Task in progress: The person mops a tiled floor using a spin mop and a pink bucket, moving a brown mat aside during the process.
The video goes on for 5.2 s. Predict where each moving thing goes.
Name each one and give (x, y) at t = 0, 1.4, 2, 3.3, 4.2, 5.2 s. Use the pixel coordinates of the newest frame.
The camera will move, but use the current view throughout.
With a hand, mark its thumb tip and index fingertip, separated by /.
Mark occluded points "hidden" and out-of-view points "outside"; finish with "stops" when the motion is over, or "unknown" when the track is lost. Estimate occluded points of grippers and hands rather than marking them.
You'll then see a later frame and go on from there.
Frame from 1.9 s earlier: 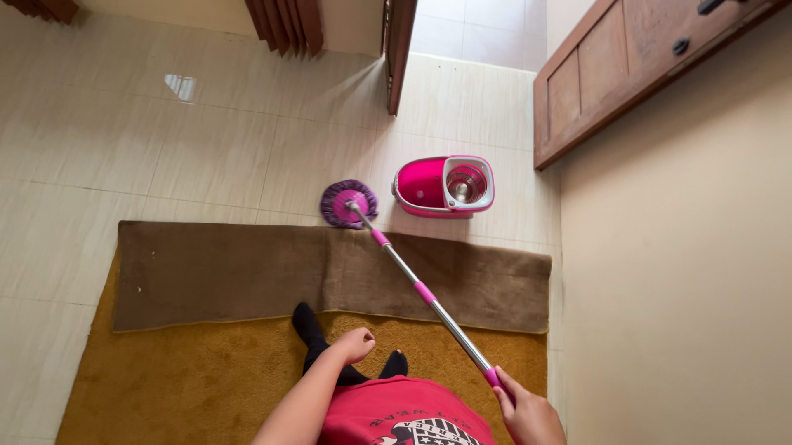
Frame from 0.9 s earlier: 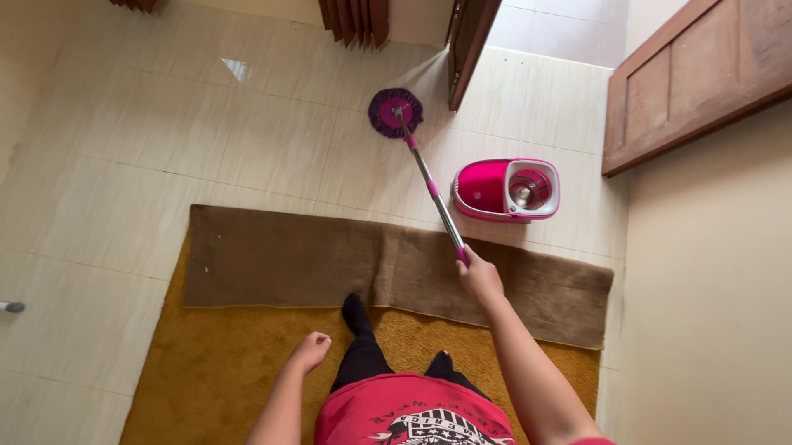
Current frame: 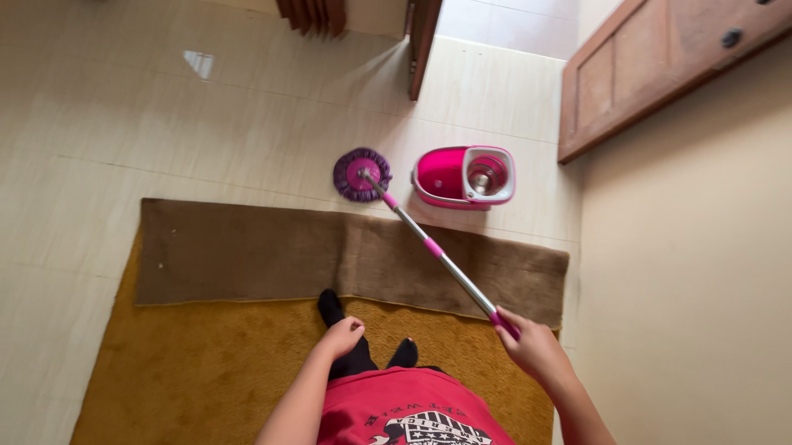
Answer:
pink spin mop with purple head: (424, 237) (366, 192) (381, 84) (420, 206) (419, 73) (494, 223)
left hand: (369, 324)/(366, 321) (317, 253)/(319, 252) (320, 211)/(323, 215) (425, 308)/(427, 312) (437, 147)/(439, 153) (548, 314)/(545, 314)
right hand: (497, 329)/(497, 310) (401, 293)/(412, 278) (415, 156)/(423, 144) (489, 297)/(478, 287) (529, 155)/(519, 154) (570, 248)/(554, 241)

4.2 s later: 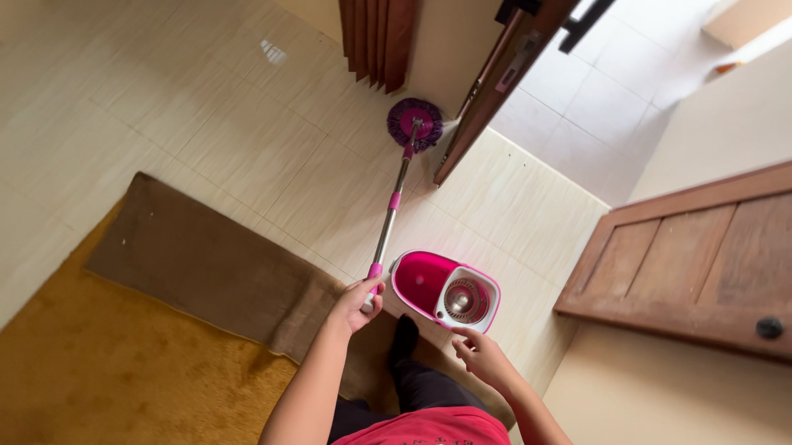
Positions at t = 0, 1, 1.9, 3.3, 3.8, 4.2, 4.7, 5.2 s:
pink spin mop with purple head: (397, 193) (385, 391) (411, 281) (530, 280) (485, 177) (486, 128) (509, 132) (532, 130)
wooden door with long black handle: (505, 74) (505, 74) (505, 74) (505, 74) (505, 74) outside outside outside
left hand: (378, 275)/(378, 280) outside (436, 361)/(436, 365) (565, 355)/(571, 353) (544, 241)/(544, 238) (551, 186)/(553, 187) (591, 193)/(588, 192) (628, 179)/(619, 179)
right hand: (454, 341)/(452, 328) outside/(445, 438) (525, 413)/(513, 393) (593, 265)/(583, 251) (680, 27)/outside outside outside outside

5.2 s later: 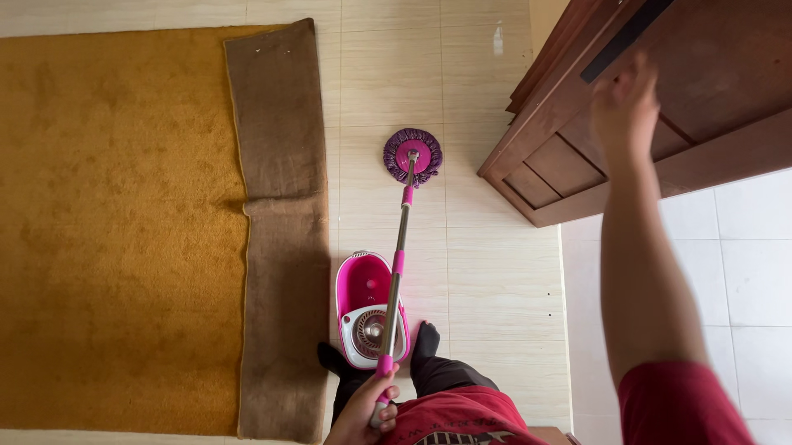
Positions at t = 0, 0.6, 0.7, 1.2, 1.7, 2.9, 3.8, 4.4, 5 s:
pink spin mop with purple head: (401, 251) (393, 216) (389, 217) (375, 312) (381, 313) (389, 366) (524, 267) (568, 305) (429, 175)
wooden door with long black handle: (662, 105) (694, 92) stops
left hand: (389, 373)/(399, 369) (392, 311)/(391, 319) (393, 309)/(393, 317) (396, 429)/(413, 430) (324, 426)/(342, 426) (295, 407)/(306, 405) (451, 369)/(452, 370) (475, 361)/(470, 361) (417, 352)/(418, 355)
right hand: (608, 92)/(632, 69) (417, 363)/(423, 338) (410, 369)/(419, 345) (369, 440)/(400, 406) (394, 429)/(409, 404) outside (614, 391)/(606, 351) (704, 436)/(695, 396) (482, 258)/(484, 230)

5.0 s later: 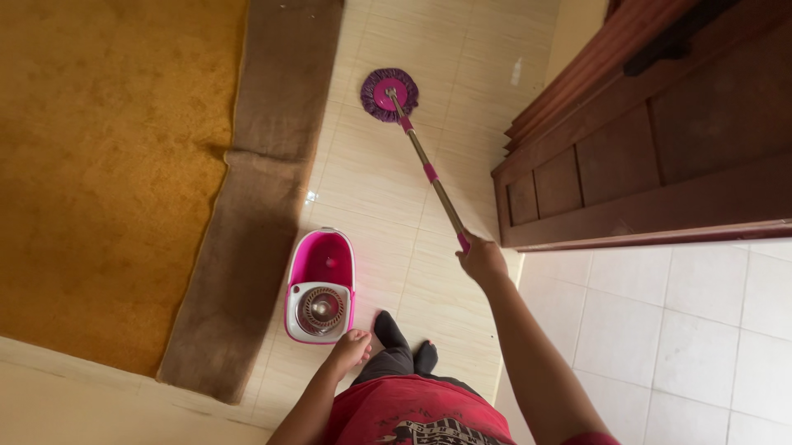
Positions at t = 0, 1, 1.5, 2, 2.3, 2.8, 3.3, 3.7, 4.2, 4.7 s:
pink spin mop with purple head: (426, 163) (400, 185) (420, 169) (518, 285) (524, 307) (452, 246) (513, 304) (479, 282) (499, 290) (576, 359)
left hand: (371, 331)/(371, 335) (342, 329)/(339, 327) (375, 377)/(371, 381) (440, 351)/(434, 350) (481, 362)/(474, 359) (450, 382)/(443, 381) (461, 378)/(455, 377) (481, 373)/(474, 371) (507, 376)/(491, 373) (567, 394)/(555, 385)
right hand: (455, 253)/(464, 229) (457, 279)/(456, 251) (467, 260)/(469, 232) (640, 401)/(630, 371) (649, 419)/(634, 384) (527, 323)/(521, 300) (636, 398)/(620, 371) (576, 360)/(565, 339) (601, 370)/(589, 345) outside

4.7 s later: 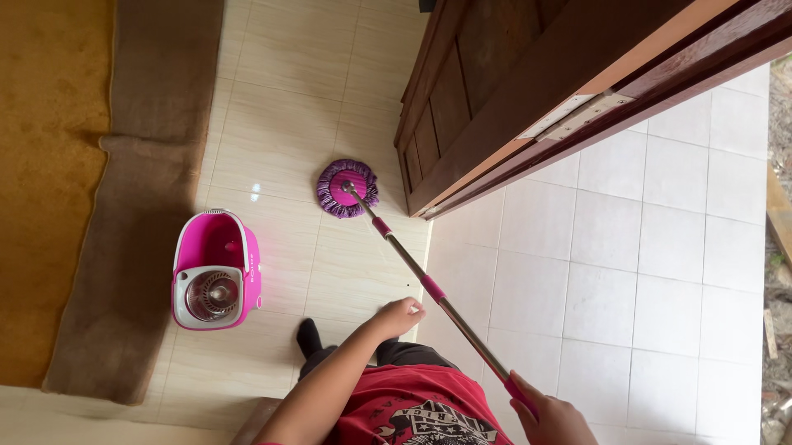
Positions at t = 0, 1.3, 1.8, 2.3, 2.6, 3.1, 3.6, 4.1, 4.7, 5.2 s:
pink spin mop with purple head: (423, 277) (337, 262) (339, 261) (375, 227) (418, 260) (427, 271) (426, 213) (436, 224) (451, 262) (368, 180)
left hand: (424, 313)/(419, 309) (247, 306)/(251, 310) (247, 320)/(247, 317) (276, 329)/(276, 327) (336, 319)/(335, 319) (364, 323)/(360, 322) (363, 330)/(360, 329) (377, 336)/(374, 335) (388, 330)/(384, 328) (388, 329)/(381, 327)
right hand: (511, 398)/(510, 368) (391, 403)/(400, 363) (371, 404)/(382, 363) (414, 345)/(421, 315) (470, 394)/(477, 359) (482, 400)/(491, 368) (474, 314)/(479, 287) (492, 329)/(495, 300) (542, 365)/(537, 338) (416, 262)/(416, 239)

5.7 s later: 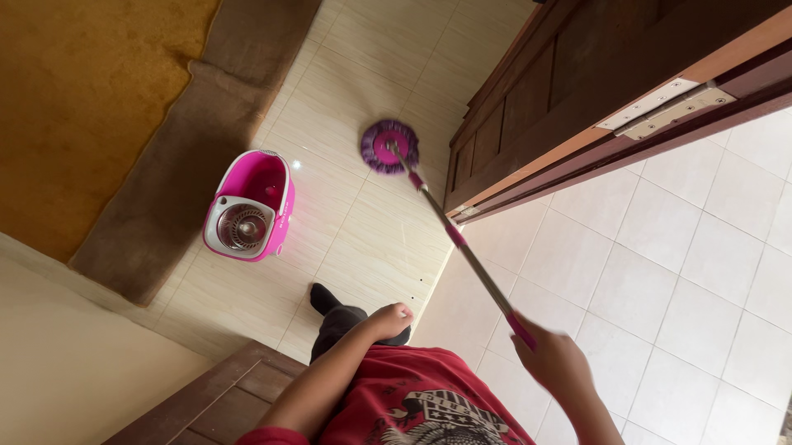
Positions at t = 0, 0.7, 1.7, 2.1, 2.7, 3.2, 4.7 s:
pink spin mop with purple head: (447, 224) (408, 140) (359, 78) (364, 20) (373, 37) (397, 135) (393, 131)
left hand: (414, 318)/(411, 316) (391, 280)/(389, 280) (315, 167)/(319, 173) (320, 181)/(324, 190) (330, 206)/(333, 212) (310, 261)/(315, 265) (321, 259)/(325, 265)
right hand: (513, 338)/(513, 314) (446, 226)/(450, 219) (394, 164)/(404, 158) (398, 81)/(408, 85) (400, 117)/(410, 103) (447, 233)/(455, 210) (464, 237)/(459, 201)

